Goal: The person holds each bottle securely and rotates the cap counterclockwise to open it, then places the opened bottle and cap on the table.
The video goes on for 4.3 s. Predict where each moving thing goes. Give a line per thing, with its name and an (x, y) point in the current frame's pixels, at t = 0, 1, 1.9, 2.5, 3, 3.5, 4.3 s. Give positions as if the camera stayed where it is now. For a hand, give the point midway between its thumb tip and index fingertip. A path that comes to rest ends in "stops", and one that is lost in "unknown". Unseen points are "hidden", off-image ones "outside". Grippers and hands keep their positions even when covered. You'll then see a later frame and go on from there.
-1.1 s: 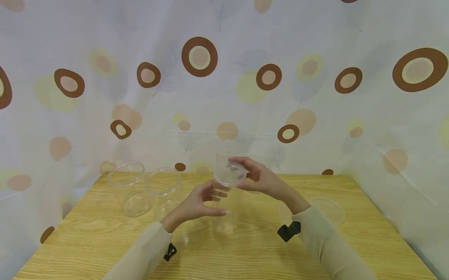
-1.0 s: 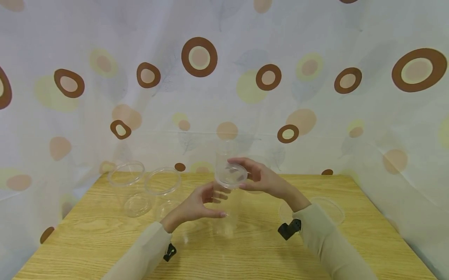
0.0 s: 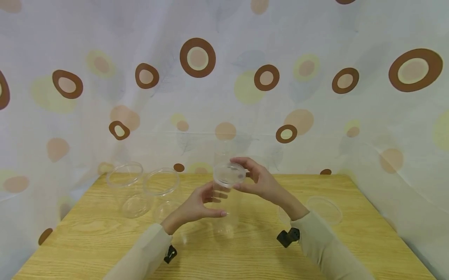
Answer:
slim clear plastic jar: (225, 206) (226, 207) (219, 194) (207, 180) (206, 182) (205, 184) (199, 185)
small clear screw lid: (229, 174) (231, 176) (251, 162) (259, 173) (260, 188) (263, 198) (264, 211)
left hand: (232, 195) (233, 197) (224, 189) (214, 173) (213, 177) (211, 179) (205, 180)
right hand: (236, 172) (238, 171) (259, 160) (266, 171) (266, 184) (264, 193) (262, 205)

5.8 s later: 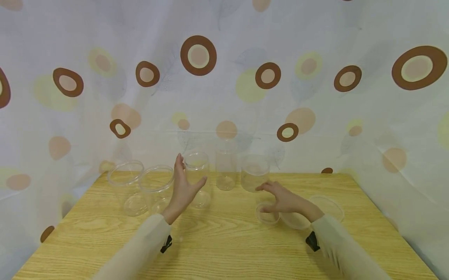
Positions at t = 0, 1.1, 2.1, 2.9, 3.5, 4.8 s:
small clear screw lid: (227, 144) (227, 144) (227, 144) (227, 144) (226, 143) (238, 141)
left hand: (200, 164) (224, 147) (224, 148) (225, 151) (226, 150) (237, 147)
right hand: (261, 197) (258, 150) (243, 143) (238, 144) (238, 142) (248, 141)

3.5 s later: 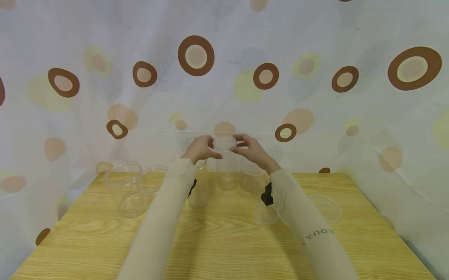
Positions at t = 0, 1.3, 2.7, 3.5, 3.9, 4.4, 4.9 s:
tall clear plastic jar: (225, 166) (233, 169) (231, 187) (230, 194) (229, 196) (229, 197) (230, 200)
small clear screw lid: (224, 143) (236, 142) (233, 155) (234, 162) (233, 165) (233, 165) (233, 169)
left hand: (224, 150) (235, 148) (236, 173) (235, 183) (233, 187) (234, 184) (235, 191)
right hand: (236, 142) (246, 141) (241, 153) (240, 161) (240, 165) (240, 164) (237, 167)

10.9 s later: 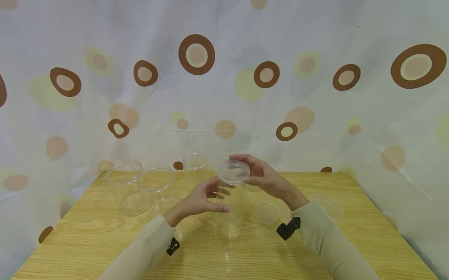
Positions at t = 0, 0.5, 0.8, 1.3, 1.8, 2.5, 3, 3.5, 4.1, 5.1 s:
tall clear plastic jar: (230, 204) (230, 204) (228, 198) (228, 203) (228, 205) (212, 200) (199, 201) (193, 202) stops
small clear screw lid: (234, 171) (233, 170) (230, 166) (231, 169) (233, 167) (245, 164) (245, 182) (243, 201) (240, 213) (241, 217)
left hand: (236, 191) (235, 190) (232, 187) (234, 191) (233, 193) (215, 195) (204, 195) (199, 193) (199, 196) (196, 191)
right hand: (241, 166) (241, 165) (238, 165) (238, 166) (240, 163) (252, 161) (250, 178) (245, 196) (239, 209) (239, 209)

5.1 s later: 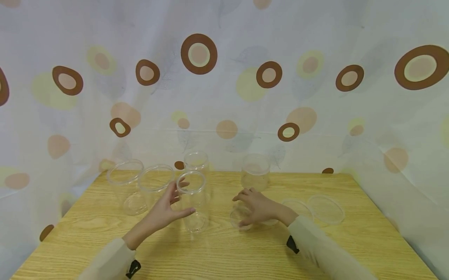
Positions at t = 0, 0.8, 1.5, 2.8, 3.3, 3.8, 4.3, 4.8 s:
left hand: (197, 191) (203, 166) (242, 172) (250, 173) (250, 174) (252, 173) (253, 173) (255, 168)
right hand: (240, 209) (255, 180) (272, 164) (270, 162) (268, 163) (267, 163) (267, 164) (272, 159)

